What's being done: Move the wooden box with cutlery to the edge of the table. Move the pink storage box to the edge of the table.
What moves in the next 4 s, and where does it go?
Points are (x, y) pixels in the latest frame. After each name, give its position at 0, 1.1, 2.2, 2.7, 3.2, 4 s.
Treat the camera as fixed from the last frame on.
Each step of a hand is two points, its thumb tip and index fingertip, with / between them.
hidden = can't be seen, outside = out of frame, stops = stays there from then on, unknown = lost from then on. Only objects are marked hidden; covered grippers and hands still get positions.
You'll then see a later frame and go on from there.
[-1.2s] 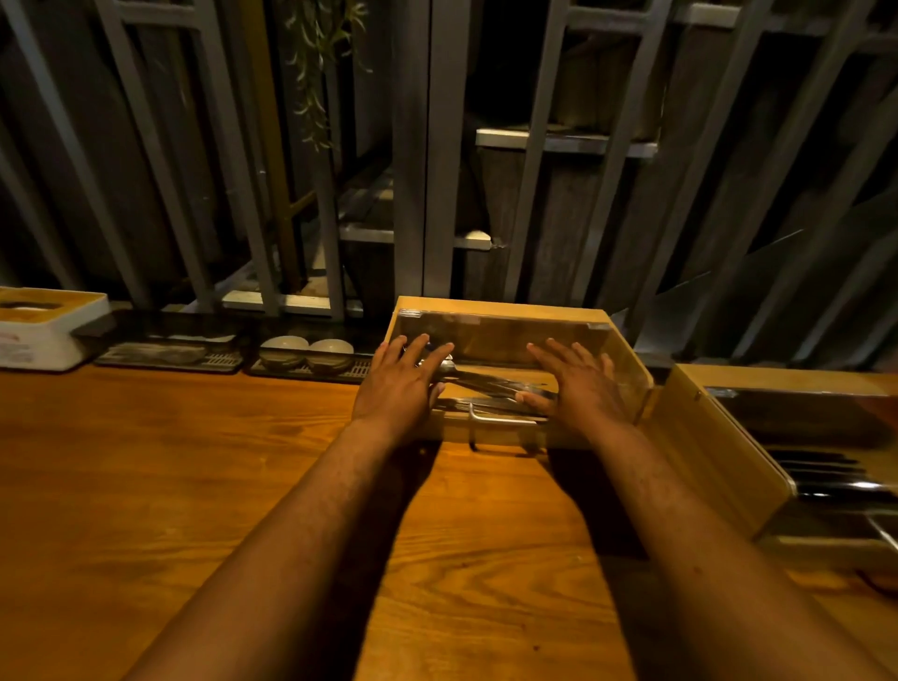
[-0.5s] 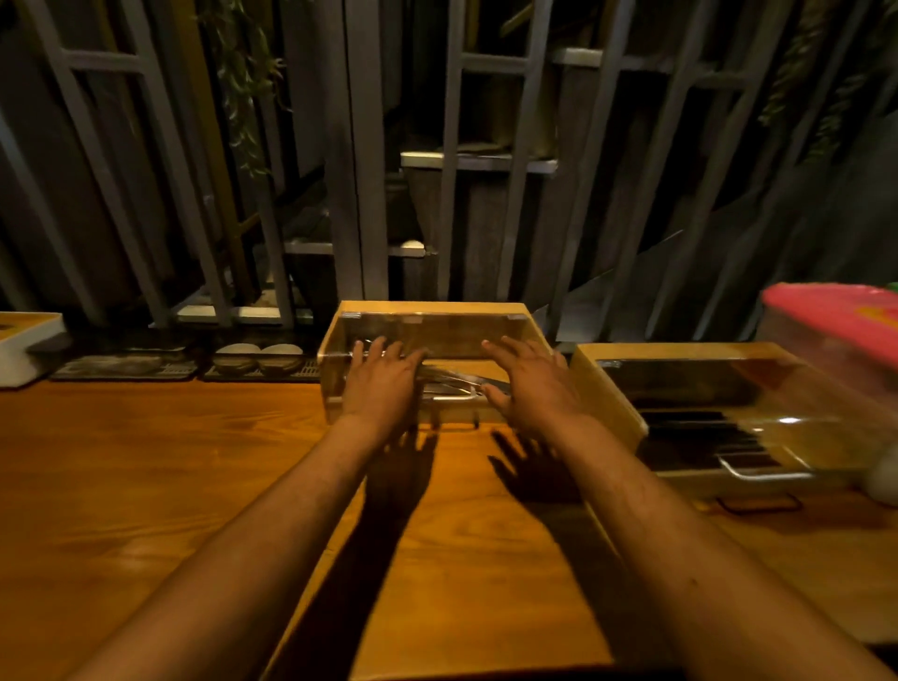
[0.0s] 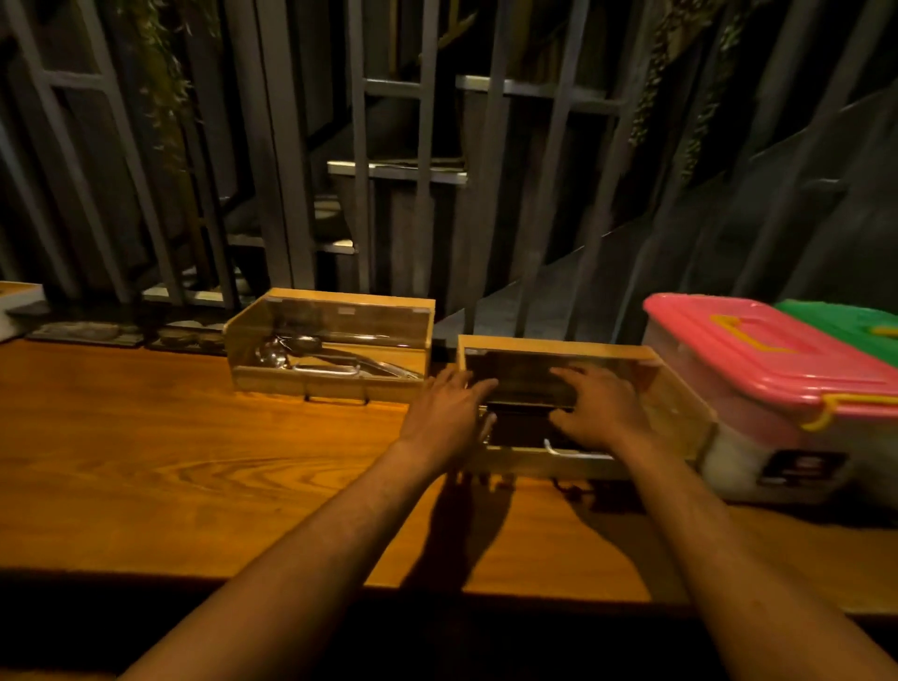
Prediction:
wooden box with black chopsticks: (568, 407) (533, 389) (529, 355) stops
storage box with pink lid: (772, 393) (772, 393) (772, 393) (772, 393) (717, 388) (713, 387)
left hand: (501, 412)/(500, 372) (488, 389)/(490, 351) (497, 358)/(485, 323) (633, 356)/(634, 323) (879, 408)/(833, 369) (817, 409)/(788, 372)
right hand: (556, 417)/(560, 368) (554, 402)/(568, 357) (554, 373)/(558, 328) (652, 334)/(649, 305) (858, 390)/(840, 366) (859, 410)/(802, 360)

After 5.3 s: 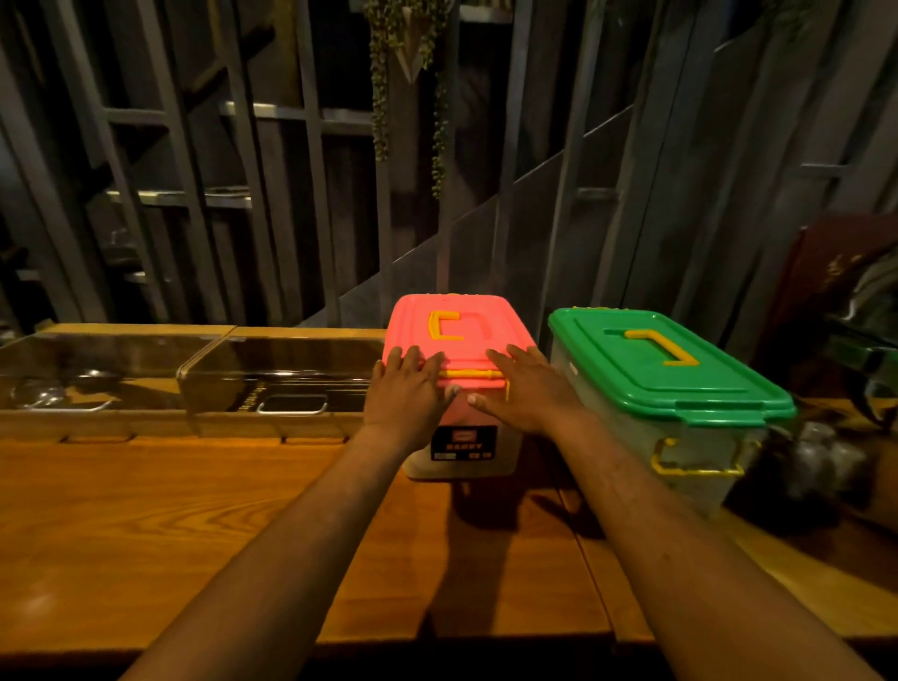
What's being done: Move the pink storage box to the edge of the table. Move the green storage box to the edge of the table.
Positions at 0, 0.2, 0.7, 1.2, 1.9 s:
storage box with green lid: (662, 400) (662, 400) (652, 403) (637, 403) (608, 390)
left hand: (457, 383)/(440, 349) (495, 394)/(483, 354) (699, 432)/(666, 385) (679, 427)/(640, 386) (630, 396)/(608, 368)
right hand: (469, 395)/(489, 348) (517, 388)/(532, 352) (719, 415)/(713, 378) (719, 425)/(696, 371) (681, 403)/(662, 356)

